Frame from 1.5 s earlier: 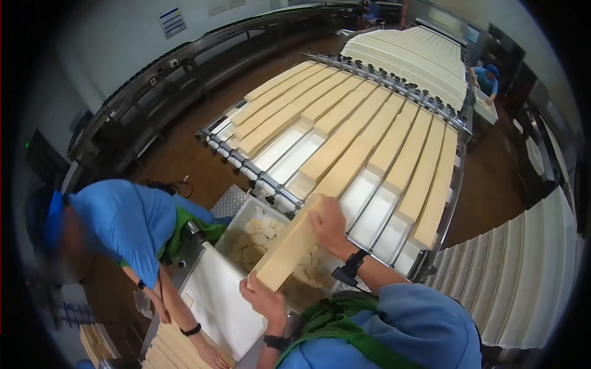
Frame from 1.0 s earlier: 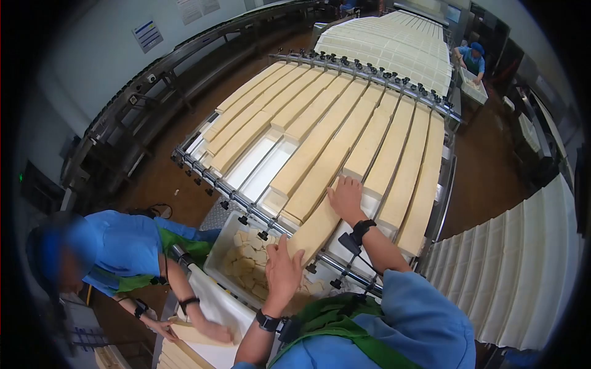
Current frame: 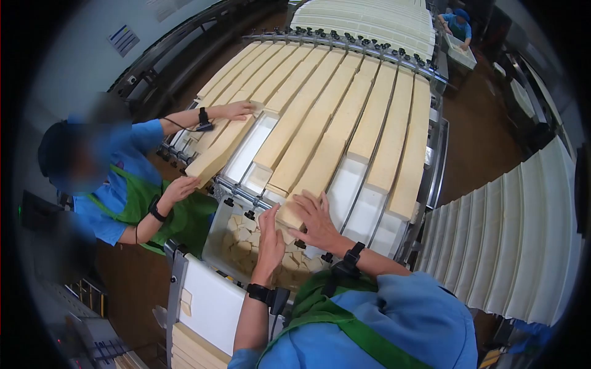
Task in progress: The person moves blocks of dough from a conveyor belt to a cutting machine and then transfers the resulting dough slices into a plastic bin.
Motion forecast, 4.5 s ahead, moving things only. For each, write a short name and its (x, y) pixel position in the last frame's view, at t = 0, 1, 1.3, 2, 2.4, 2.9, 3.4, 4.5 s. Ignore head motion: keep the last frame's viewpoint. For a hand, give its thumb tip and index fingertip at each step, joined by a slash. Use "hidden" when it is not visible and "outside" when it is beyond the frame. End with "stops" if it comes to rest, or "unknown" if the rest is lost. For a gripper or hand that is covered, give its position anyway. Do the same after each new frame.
long pale dough block: (307, 191) (311, 183) (309, 184) (320, 168) stops
small square dough slice: hidden hidden hidden (339, 180) (351, 159) (356, 150) (360, 154) (360, 154)
left hand: (276, 232)/(278, 205) (278, 280)/(261, 269) (280, 277)/(265, 266) (290, 262)/(280, 246) (305, 229)/(286, 214) (306, 226)/(289, 214) (308, 222)/(296, 212) (270, 272)/(265, 260)
right hand: (290, 232)/(291, 203) (293, 231)/(290, 210) (291, 230)/(287, 212) (338, 186)/(342, 169) (353, 166)/(354, 154) (357, 162)/(354, 133) (306, 210)/(308, 195) (296, 211)/(289, 180)

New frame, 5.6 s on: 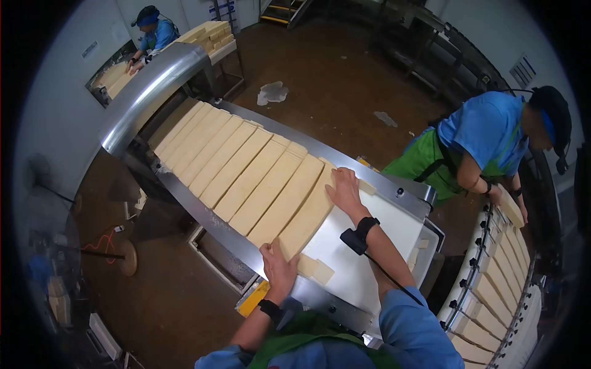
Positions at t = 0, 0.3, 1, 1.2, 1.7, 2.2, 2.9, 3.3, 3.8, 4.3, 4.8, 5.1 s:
long pale dough block: (307, 217) (308, 215) (363, 248) (388, 272) (443, 363) (440, 365) (444, 366) outside (449, 366) stops
long pale dough block: (286, 200) (286, 200) (286, 200) (286, 200) (286, 200) (286, 200) (286, 200) (286, 200) (286, 200) (286, 200) (324, 228) (327, 229)
left hand: (298, 258)/(276, 239) (302, 256)/(279, 238) (324, 263)/(323, 236) (338, 272)/(339, 247) (423, 366)/(444, 352) outside/(448, 359) (437, 368)/(447, 359) (441, 363)/(453, 357) (431, 349)/(451, 340) (340, 290)/(337, 274) (316, 274)/(296, 255) (320, 275)/(299, 254)
right hand: (328, 186)/(334, 171) (324, 183)/(334, 165) (390, 236)/(401, 238) (409, 262)/(421, 264) (462, 365)/(461, 365) (456, 357)/(454, 362) (456, 365)/outside (441, 364)/(451, 360) (429, 361)/(445, 353) (426, 327)/(442, 317) (349, 203)/(356, 188) (346, 195)/(355, 184)

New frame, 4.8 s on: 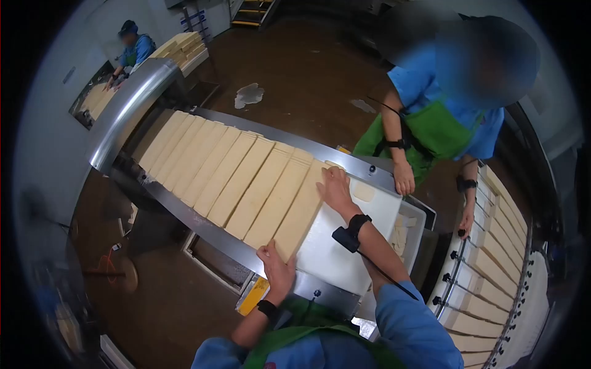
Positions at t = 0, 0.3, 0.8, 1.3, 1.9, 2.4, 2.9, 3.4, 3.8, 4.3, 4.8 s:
long pale dough block: (300, 214) (301, 213) (336, 229) (349, 239) (441, 355) (439, 364) (450, 366) stops
left hand: (293, 257)/(271, 240) (297, 258)/(274, 239) (311, 259)/(299, 235) (321, 261)/(313, 232) (415, 352)/(439, 336) (426, 362)/(435, 349) (418, 356)/(439, 350) (366, 278)/(377, 263) (286, 249)/(270, 234) (287, 253)/(262, 235) (293, 252)/(269, 231)
right hand: (318, 185)/(323, 170) (315, 178)/(323, 167) (363, 207)/(376, 198) (379, 225)/(397, 221) (460, 360)/(465, 362) (449, 360)/(456, 363) (418, 361)/(437, 354) (418, 357)/(436, 348) (416, 305)/(438, 287) (309, 172)/(315, 158) (310, 172)/(317, 162)

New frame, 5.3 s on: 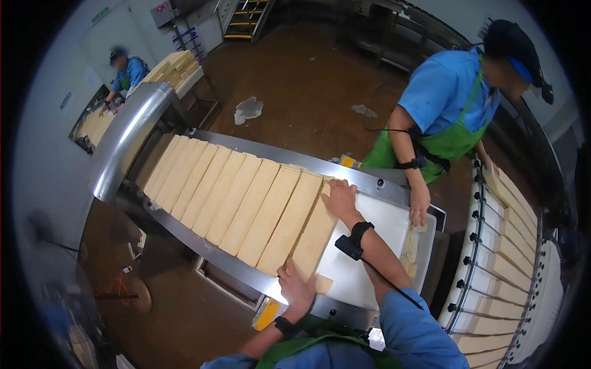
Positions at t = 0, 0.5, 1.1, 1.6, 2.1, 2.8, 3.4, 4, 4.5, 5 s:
long pale dough block: (316, 232) (351, 252) (433, 325) outside outside outside hidden hidden hidden outside
long pale dough block: (290, 224) (290, 224) (290, 224) (290, 224) (290, 224) (290, 224) (290, 224) (326, 241) (361, 256) (419, 275)
left hand: (315, 278)/(289, 260) (335, 281)/(323, 252) (424, 333)/(446, 317) outside outside (427, 330)/(437, 311) (319, 289)/(298, 274) (324, 288)/(301, 269) (337, 286)/(325, 260) (392, 293)/(398, 273)
right hand: (324, 196)/(331, 186) (388, 233)/(400, 229) (470, 347)/(477, 351) outside outside outside (375, 262)/(383, 242) (334, 200)/(342, 190) (393, 231)/(405, 223) (460, 279)/(474, 276)

